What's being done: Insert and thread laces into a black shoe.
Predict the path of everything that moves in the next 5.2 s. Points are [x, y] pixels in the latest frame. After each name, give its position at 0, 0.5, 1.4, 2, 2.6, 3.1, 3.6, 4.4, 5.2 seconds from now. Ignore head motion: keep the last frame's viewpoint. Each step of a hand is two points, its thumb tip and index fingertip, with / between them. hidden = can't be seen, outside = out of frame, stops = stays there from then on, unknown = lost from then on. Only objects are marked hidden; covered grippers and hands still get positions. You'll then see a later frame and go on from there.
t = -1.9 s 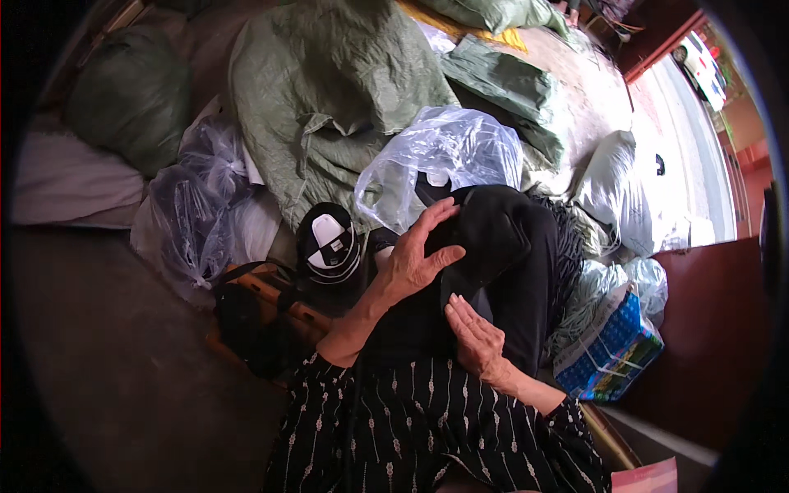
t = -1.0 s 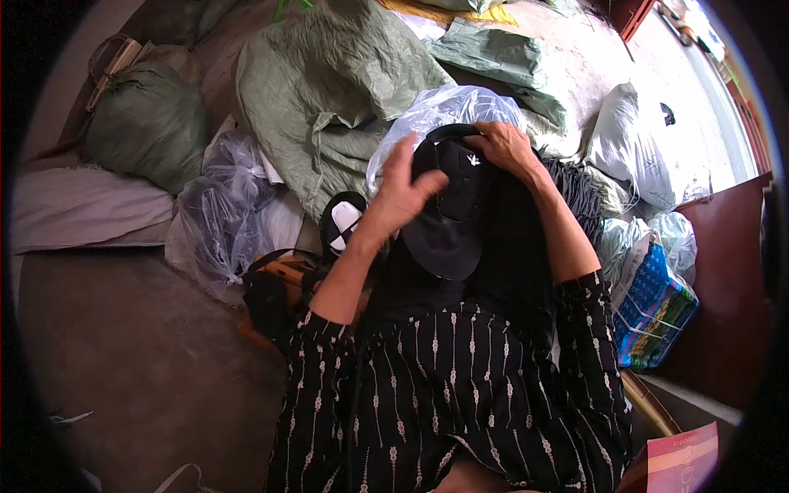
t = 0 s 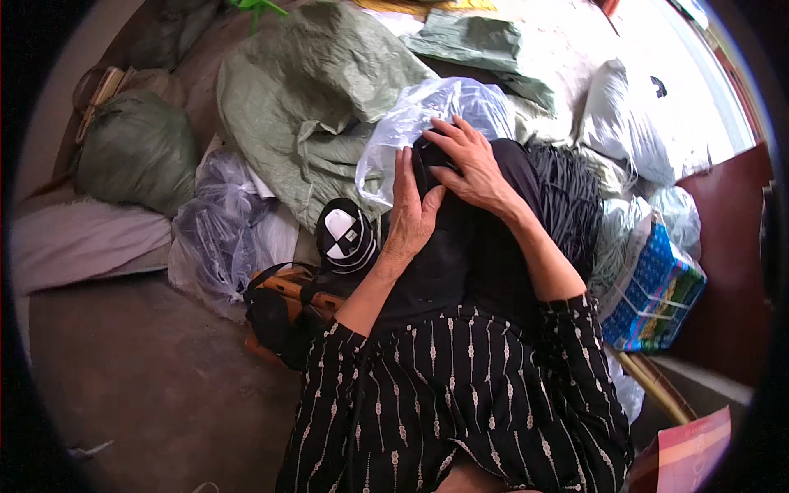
black shoelace: hidden hidden [542, 277] [492, 276] [443, 226] [399, 295] [440, 266] [441, 287] [440, 290]
left hand: [438, 185]/[405, 149] [444, 206]/[418, 157] [437, 223]/[404, 171] [452, 293]/[471, 254] [200, 213]/[203, 200] [156, 267]/[157, 255] [400, 209]/[395, 207] [420, 226]/[414, 220] [412, 213]/[409, 212]
right hand: [435, 171]/[426, 131] [559, 177]/[548, 161] [540, 278]/[537, 282] [517, 292]/[504, 280] [662, 255]/[660, 253] [669, 282]/[670, 274] [500, 231]/[493, 221] [467, 225]/[468, 225] [462, 224]/[465, 218]

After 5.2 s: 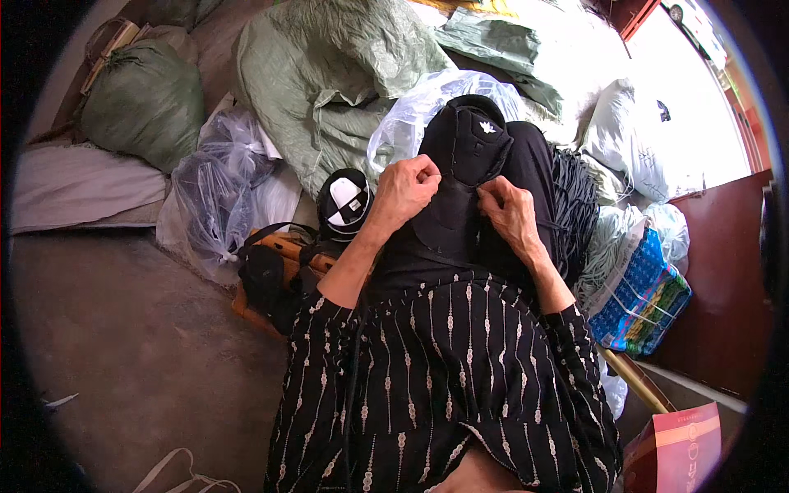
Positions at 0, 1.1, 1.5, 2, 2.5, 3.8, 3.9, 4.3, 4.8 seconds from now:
black shoe upper with white logo: [459, 175] [468, 181] [472, 184] [470, 184] [472, 180] [465, 175] [462, 177] [460, 179] [469, 159]
black shoelace: [454, 256] [492, 210] [493, 218] [515, 214] [508, 200] [525, 187] [509, 181] [498, 197] [481, 130]
left hand: [436, 177]/[432, 175] [462, 178]/[458, 177] [467, 181]/[463, 181] [474, 184]/[468, 183] [453, 184]/[456, 182] [444, 175]/[438, 178] [445, 171]/[440, 172] [452, 168]/[449, 159] [496, 84]/[495, 81]
right hand: [481, 195]/[484, 190] [493, 208]/[501, 191] [485, 201]/[500, 192] [492, 190]/[490, 190] [512, 163]/[509, 162] [594, 155]/[590, 154] [547, 163]/[542, 161] [445, 218]/[437, 210] [525, 112]/[507, 107]

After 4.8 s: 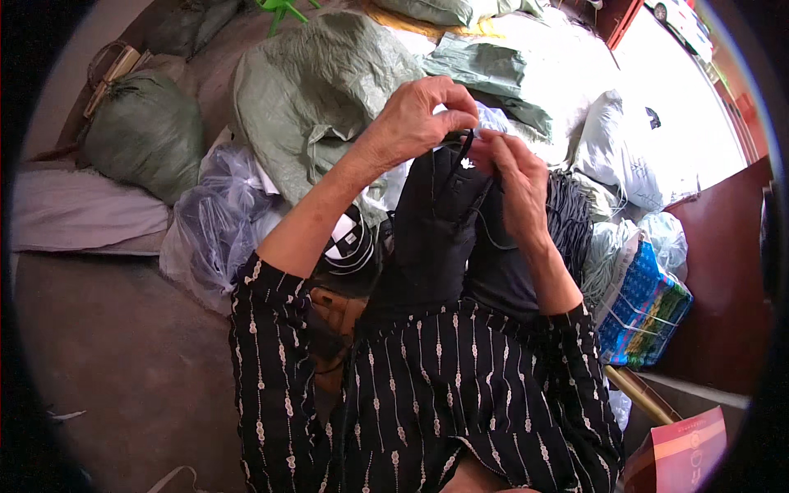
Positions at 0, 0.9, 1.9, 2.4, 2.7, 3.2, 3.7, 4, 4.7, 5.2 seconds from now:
black shoelace: [459, 166] [533, 216] [475, 143] [528, 144] [528, 120] [442, 197] [396, 208] [397, 217] [454, 214] [455, 215]
left hand: [470, 120]/[469, 117] [435, 196]/[444, 185] [460, 240]/[426, 172] [422, 177]/[425, 158] [455, 190]/[468, 169] [293, 113]/[301, 104] [172, 167]/[174, 164] [207, 183]/[211, 177] [422, 195]/[421, 191] [431, 193]/[427, 192]
right hand: [500, 144]/[484, 141] [653, 167]/[647, 161] [480, 72]/[466, 76] unknown

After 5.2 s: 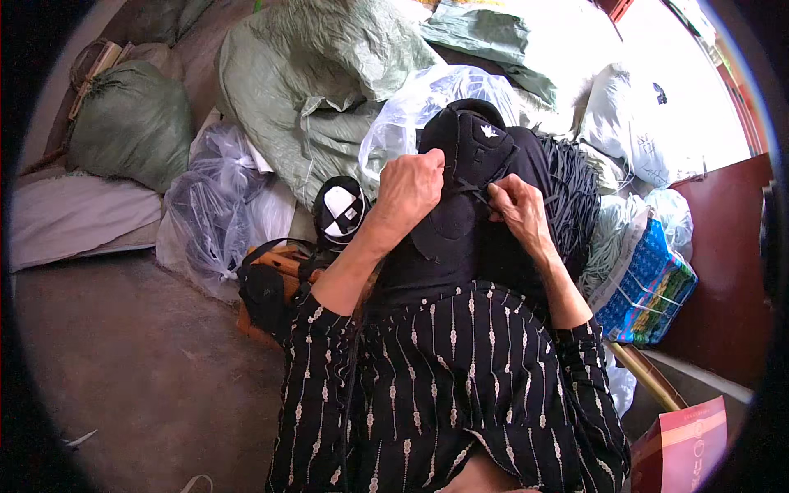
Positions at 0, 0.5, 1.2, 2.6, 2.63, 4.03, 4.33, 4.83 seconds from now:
black shoe upper with white logo: [459, 179] [465, 175] [459, 160] [468, 187] [468, 188] [461, 187] stops
black shoelace: [466, 190] [478, 195] [439, 208] [474, 193] [475, 194] [549, 145] [556, 184] [490, 192]
left hand: [440, 167]/[436, 166] [446, 178]/[446, 172] [413, 194]/[414, 188] [452, 190]/[454, 177] [452, 190]/[454, 177] [464, 188]/[468, 185] [469, 189]/[475, 190] [456, 186]/[461, 181]
right hand: [492, 186]/[494, 194] [490, 188]/[493, 190] [469, 174]/[485, 133] [500, 192]/[502, 179] [499, 193]/[504, 181] [635, 108]/[624, 105] [691, 184]/[688, 185] [512, 191]/[507, 199]

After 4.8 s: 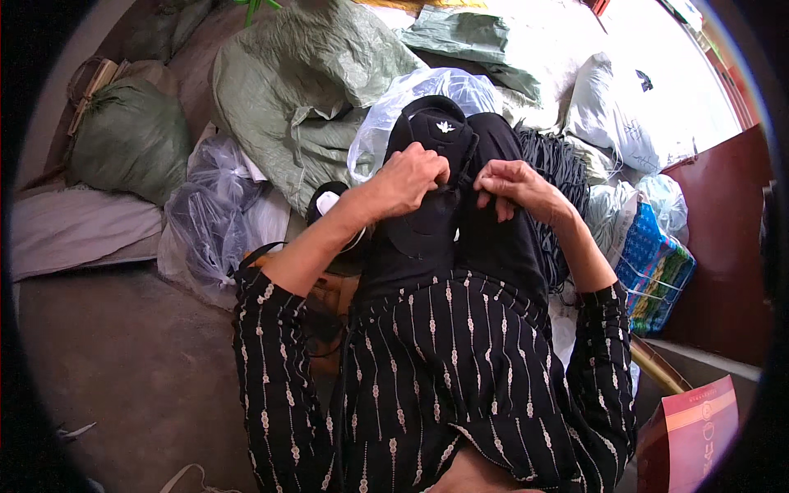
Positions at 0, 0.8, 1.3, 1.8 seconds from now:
black shoelace: [465, 182] [493, 126] [471, 151] [443, 160]
left hand: [431, 180]/[436, 175] [435, 176]/[436, 150] [415, 168]/[405, 160] [439, 140]/[434, 145]
right hand: [486, 179]/[482, 188] [545, 84]/[534, 80] [520, 148]/[508, 143] [455, 163]/[449, 160]

